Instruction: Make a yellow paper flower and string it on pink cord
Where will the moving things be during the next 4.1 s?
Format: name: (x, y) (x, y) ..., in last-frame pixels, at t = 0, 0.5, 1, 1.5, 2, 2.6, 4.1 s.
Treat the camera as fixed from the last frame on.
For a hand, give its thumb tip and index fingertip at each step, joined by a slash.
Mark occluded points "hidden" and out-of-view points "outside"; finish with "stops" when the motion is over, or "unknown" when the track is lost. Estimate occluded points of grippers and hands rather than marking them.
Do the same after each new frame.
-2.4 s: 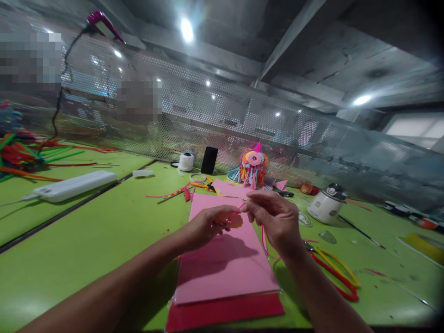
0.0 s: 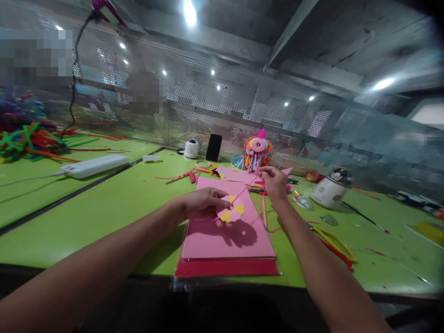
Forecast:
yellow and pink paper flower: (231, 209) (229, 202) (212, 177) (214, 177) (216, 180) (224, 185) (227, 189)
pink cord: (243, 190) (241, 187) (236, 182) (234, 194) (229, 194) (216, 182) (220, 198)
left hand: (232, 208)/(236, 207) (231, 204)/(229, 196) (215, 184)/(217, 177) (215, 176)/(217, 173) (220, 184)/(218, 175) (229, 193)/(229, 184) (231, 194)/(233, 194)
right hand: (263, 172)/(261, 169) (257, 176)/(254, 173) (264, 171)/(262, 164) (255, 180)/(248, 176) (235, 193)/(231, 189) (200, 166)/(205, 168) (232, 192)/(239, 204)

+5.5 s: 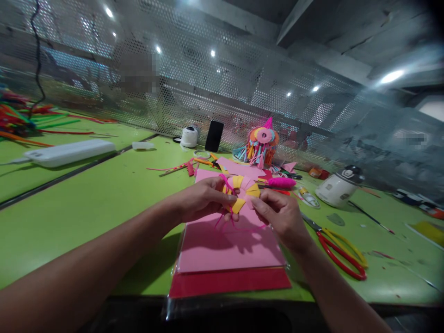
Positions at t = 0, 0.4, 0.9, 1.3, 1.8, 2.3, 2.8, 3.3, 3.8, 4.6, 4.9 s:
yellow and pink paper flower: (241, 193) (241, 192) (232, 177) (241, 192) (235, 179) (243, 188) (244, 193) stops
pink cord: (225, 207) (225, 209) (225, 202) (234, 204) (224, 204) (229, 202) (233, 199) (226, 209) (229, 212) stops
left hand: (238, 202)/(230, 204) (236, 198)/(236, 197) (234, 184)/(232, 181) (244, 192)/(244, 197) (236, 180)/(234, 183) (240, 187)/(243, 191) (249, 201)/(247, 199) (245, 204)/(246, 203) (247, 202)/(246, 200) (239, 202)/(238, 202) (241, 202)/(240, 201)
right hand: (253, 200)/(263, 216) (259, 199)/(262, 213) (238, 210)/(233, 213) (257, 192)/(259, 200) (235, 217)/(238, 229) (261, 191)/(256, 187) (259, 191)/(258, 206) (258, 192)/(256, 205) stops

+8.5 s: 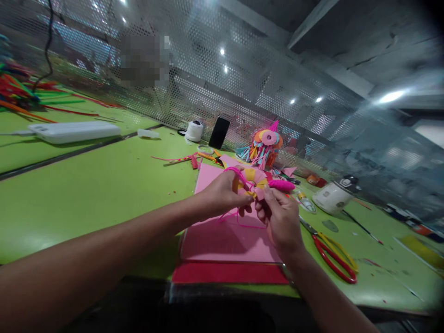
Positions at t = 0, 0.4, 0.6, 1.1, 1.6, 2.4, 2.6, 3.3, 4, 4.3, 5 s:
yellow and pink paper flower: (250, 185) (249, 185) (245, 183) (258, 173) (244, 198) (263, 189) (264, 184) (262, 186) (248, 195) (243, 195) (233, 187)
pink cord: (234, 206) (234, 203) (231, 207) (248, 205) (244, 224) (257, 202) (259, 199) (262, 196) (256, 220) (251, 220) (263, 201)
left hand: (259, 201)/(257, 194) (253, 197)/(255, 189) (244, 181)/(245, 183) (243, 179)/(245, 187) (250, 190)/(257, 180) (250, 171)/(261, 177) (250, 171)/(261, 171) (251, 174)/(267, 183) (249, 181)/(253, 182) (245, 179)/(249, 181) (241, 179)/(236, 183)
right hand: (264, 189)/(259, 201) (259, 188)/(255, 200) (250, 191)/(248, 195) (263, 181)/(257, 178) (251, 202)/(251, 208) (273, 196)/(269, 189) (274, 199)/(272, 187) (270, 200)/(267, 180) (258, 188)/(254, 184) (253, 188)/(251, 185) (267, 207)/(269, 216)

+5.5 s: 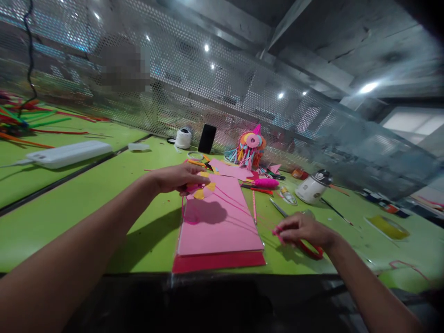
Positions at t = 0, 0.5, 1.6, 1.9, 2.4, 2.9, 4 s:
yellow and pink paper flower: (201, 185) (223, 190) (226, 172) (226, 171) (228, 195) (233, 197) (227, 187)
pink cord: (239, 209) (226, 221) (223, 206) (206, 228) (209, 229) (211, 226) (209, 230)
left hand: (211, 182)/(206, 185) (234, 187)/(232, 185) (222, 171)/(224, 178) (221, 171)/(225, 178) (237, 197)/(234, 202) (235, 193)/(231, 200) (224, 179)/(232, 181)
right hand: (283, 237)/(278, 239) (232, 188)/(230, 196) (217, 195)/(210, 205) (227, 219)/(226, 226) (225, 186)/(229, 192) (245, 172)/(242, 175) (245, 176)/(244, 188)

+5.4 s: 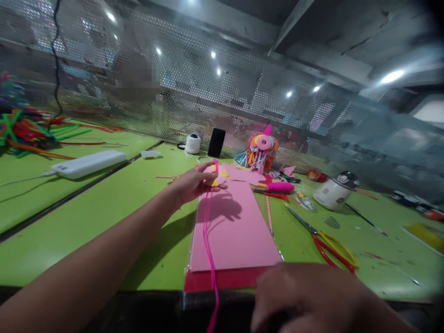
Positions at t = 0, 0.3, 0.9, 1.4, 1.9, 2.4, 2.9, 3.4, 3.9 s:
yellow and pink paper flower: (216, 176) (233, 195) (242, 201) (240, 204) (241, 209) (238, 208) (234, 213) (234, 208) (233, 212)
pink cord: (207, 236) (208, 250) (210, 250) (210, 251) (212, 254) (210, 254) (211, 259) (209, 250) (209, 238)
left hand: (218, 177)/(218, 162) (231, 201)/(238, 179) (242, 203)/(246, 184) (238, 185)/(252, 194) (239, 185)/(255, 200) (240, 185)/(248, 198) (235, 184)/(242, 191) (243, 193)/(245, 193) (243, 207)/(244, 203)
right hand: (265, 310)/(249, 311) (248, 185)/(239, 200) (242, 183)/(236, 188) (241, 183)/(240, 194) (243, 185)/(239, 192) (238, 185)/(234, 193) (233, 189)/(229, 198) (238, 187)/(233, 191) (257, 177)/(255, 179)

